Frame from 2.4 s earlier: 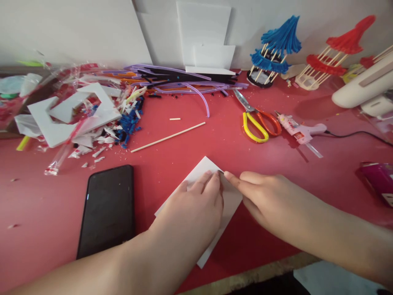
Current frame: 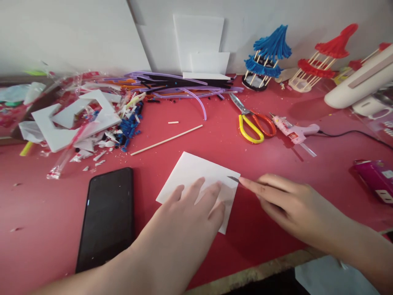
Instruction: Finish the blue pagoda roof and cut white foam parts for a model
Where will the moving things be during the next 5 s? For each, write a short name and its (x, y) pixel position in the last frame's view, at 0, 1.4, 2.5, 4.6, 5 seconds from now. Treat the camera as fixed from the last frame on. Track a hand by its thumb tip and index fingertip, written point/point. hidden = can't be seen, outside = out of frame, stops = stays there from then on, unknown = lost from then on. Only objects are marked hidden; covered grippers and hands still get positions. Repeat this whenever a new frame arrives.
white foam sheet: (200, 188) (196, 185) (208, 198) (199, 192) (199, 192)
black and green utility knife: (265, 198) (266, 216) (269, 195) (253, 183) (253, 186)
narrow white foam strip: hidden hidden hidden (244, 191) (213, 166)
left hand: (210, 214)/(222, 203) (191, 219)/(220, 206) (189, 222)/(211, 169) (220, 181)/(229, 174) unknown
right hand: (264, 198)/(239, 184) (265, 217)/(238, 203) (240, 176)/(235, 174) (226, 180)/(229, 179) (226, 167)/(224, 177)

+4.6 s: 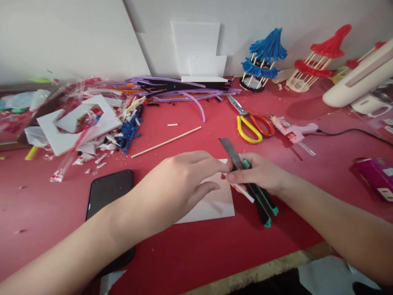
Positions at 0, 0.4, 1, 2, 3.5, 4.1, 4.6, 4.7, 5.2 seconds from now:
white foam sheet: (203, 197) (203, 197) (203, 197) (197, 192) stops
black and green utility knife: (251, 183) (251, 186) (249, 183) (257, 196) (258, 199) (257, 199) stops
narrow white foam strip: (242, 191) (211, 167) (146, 135) stops
right hand: (223, 180)/(227, 179) (224, 167)/(222, 178) (234, 176)/(228, 166) (250, 194)/(230, 180) (252, 198)/(230, 183) (252, 198)/(229, 183) (250, 196)/(228, 184) stops

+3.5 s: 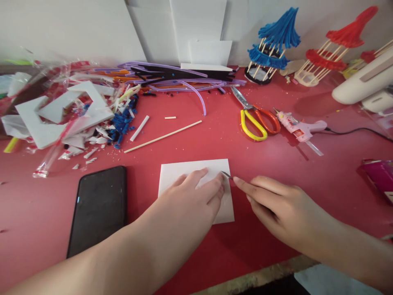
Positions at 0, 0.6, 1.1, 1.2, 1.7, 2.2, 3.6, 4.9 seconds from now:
white foam sheet: (196, 191) (196, 191) (196, 191) (196, 191) (196, 191) (196, 192) (204, 182) (213, 181)
black and green utility knife: (261, 201) (260, 201) (259, 201) (259, 200) (258, 200) (258, 200) (279, 217) (272, 224)
left hand: (204, 207)/(228, 191) (205, 207)/(227, 191) (204, 206)/(226, 192) (205, 207)/(227, 191) (204, 207)/(223, 192) (203, 211)/(227, 193) (209, 236)/(233, 214) (187, 194)/(222, 194)
right hand: (255, 199)/(231, 182) (254, 199)/(230, 183) (252, 198)/(229, 184) (253, 198)/(229, 184) (253, 197)/(229, 183) (253, 197)/(228, 185) (272, 210)/(247, 190) (274, 214)/(238, 209)

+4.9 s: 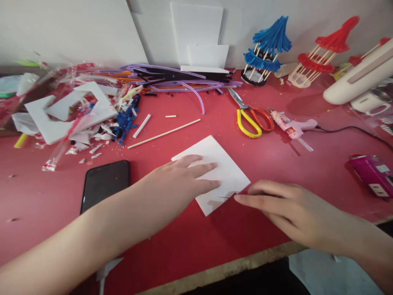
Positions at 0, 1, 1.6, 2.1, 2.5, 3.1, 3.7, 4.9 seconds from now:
white foam sheet: (211, 174) (217, 171) stops
black and green utility knife: (264, 211) (254, 217) (253, 217) (253, 217) (252, 218) (248, 220) (246, 223) (262, 212)
left hand: (186, 186)/(219, 187) (205, 203)/(216, 180) (203, 202)/(221, 175) (204, 202)/(221, 175) (204, 203)/(221, 175) (203, 200)/(220, 176) (199, 197)/(220, 175) (203, 186)/(207, 167)
right hand: (266, 204)/(233, 199) (251, 215)/(222, 204) (249, 219)/(222, 204) (248, 220)/(221, 205) (249, 222)/(222, 207) (247, 220)/(219, 209) (248, 222)/(219, 206) (254, 210)/(228, 194)

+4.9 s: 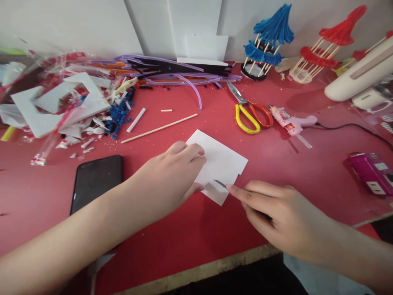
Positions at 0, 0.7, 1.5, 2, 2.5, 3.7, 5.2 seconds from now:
white foam sheet: (212, 166) (213, 166) (212, 166) (213, 166) (214, 166) (213, 166) (206, 184)
black and green utility knife: (258, 209) (255, 209) (251, 208) (248, 206) (251, 210) (270, 224) (259, 210)
left hand: (199, 183)/(203, 164) (202, 181)/(207, 163) (206, 187)/(210, 165) (206, 187)/(209, 165) (205, 187)/(209, 165) (205, 187)/(209, 165) (197, 194)/(201, 175)
right hand: (250, 207)/(224, 191) (248, 205)/(222, 191) (250, 210)/(222, 196) (240, 201)/(214, 200) (245, 207)/(219, 202) (269, 222)/(238, 206) (251, 205)/(223, 190)

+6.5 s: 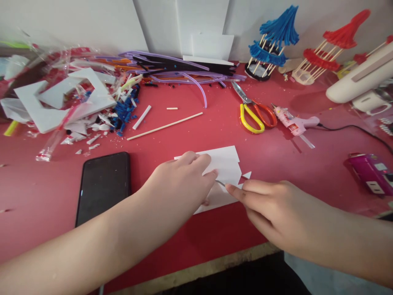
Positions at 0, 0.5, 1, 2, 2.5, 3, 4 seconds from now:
black and green utility knife: (256, 206) (256, 206) (256, 206) (276, 223) (286, 232) (277, 218) (276, 204)
white foam corner offcut: hidden hidden hidden hidden (240, 190) (239, 189) (255, 158)
left hand: (200, 193)/(212, 179) (200, 194)/(210, 184) (199, 195)/(213, 179) (199, 200)/(213, 176) (200, 202)/(213, 177) (200, 201)/(214, 176) (190, 196)/(209, 168)

